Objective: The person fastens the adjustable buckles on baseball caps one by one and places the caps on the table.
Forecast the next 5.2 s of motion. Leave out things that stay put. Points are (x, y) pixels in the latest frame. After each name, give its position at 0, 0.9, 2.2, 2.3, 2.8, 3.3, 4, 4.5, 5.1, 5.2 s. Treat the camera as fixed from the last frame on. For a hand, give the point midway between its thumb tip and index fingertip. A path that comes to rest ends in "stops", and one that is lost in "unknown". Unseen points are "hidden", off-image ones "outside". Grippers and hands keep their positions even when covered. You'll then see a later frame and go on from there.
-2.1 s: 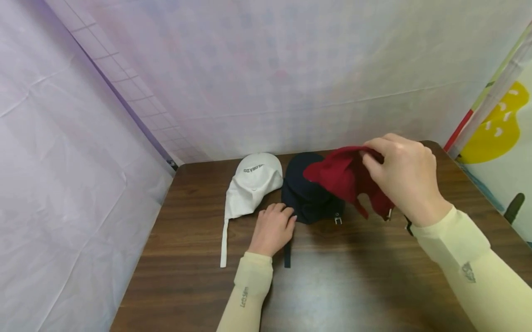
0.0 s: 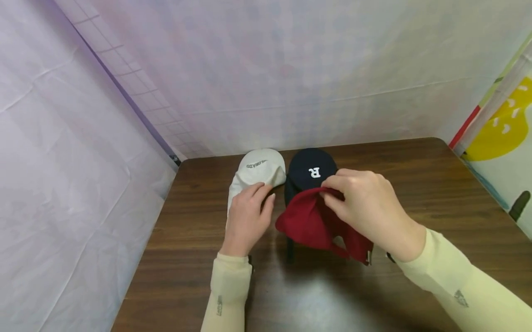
dark red baseball cap: (318, 220) (327, 221) (326, 215) (326, 215) (327, 215) (325, 211) (318, 201) (312, 189) (308, 181) (309, 180)
left hand: (271, 190) (308, 220) (336, 250) (336, 249) (339, 244) (341, 239) (339, 223) (329, 207) (322, 194) (323, 193)
right hand: (321, 191) (318, 191) (318, 190) (318, 189) (318, 187) (317, 182) (328, 178) (337, 184) (337, 196) (336, 200)

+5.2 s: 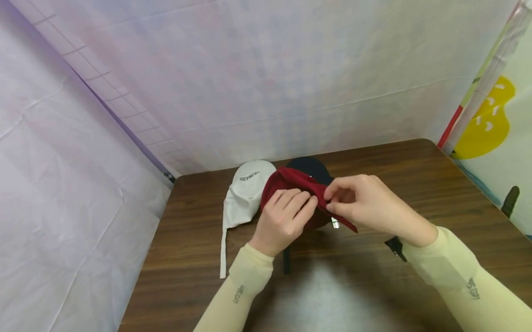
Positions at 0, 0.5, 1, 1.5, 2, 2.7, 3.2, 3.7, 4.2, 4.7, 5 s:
left hand: (310, 199) (308, 198) (306, 195) (299, 193) (292, 188) (293, 190) (300, 197) (310, 202) stops
right hand: (324, 205) (326, 207) (331, 202) (334, 197) (334, 194) (331, 189) (331, 187) (329, 185) (329, 188) stops

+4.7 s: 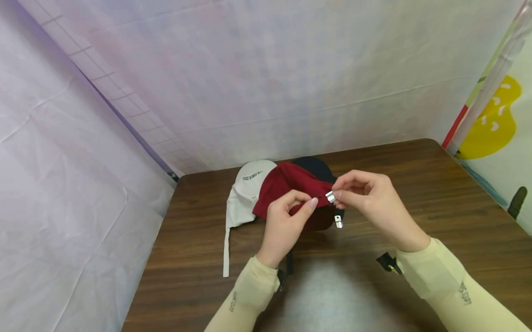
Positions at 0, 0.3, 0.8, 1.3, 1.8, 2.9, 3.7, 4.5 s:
right hand: (331, 190) (330, 190) (329, 193) (327, 196) (324, 198) (321, 202) (316, 210) (315, 214)

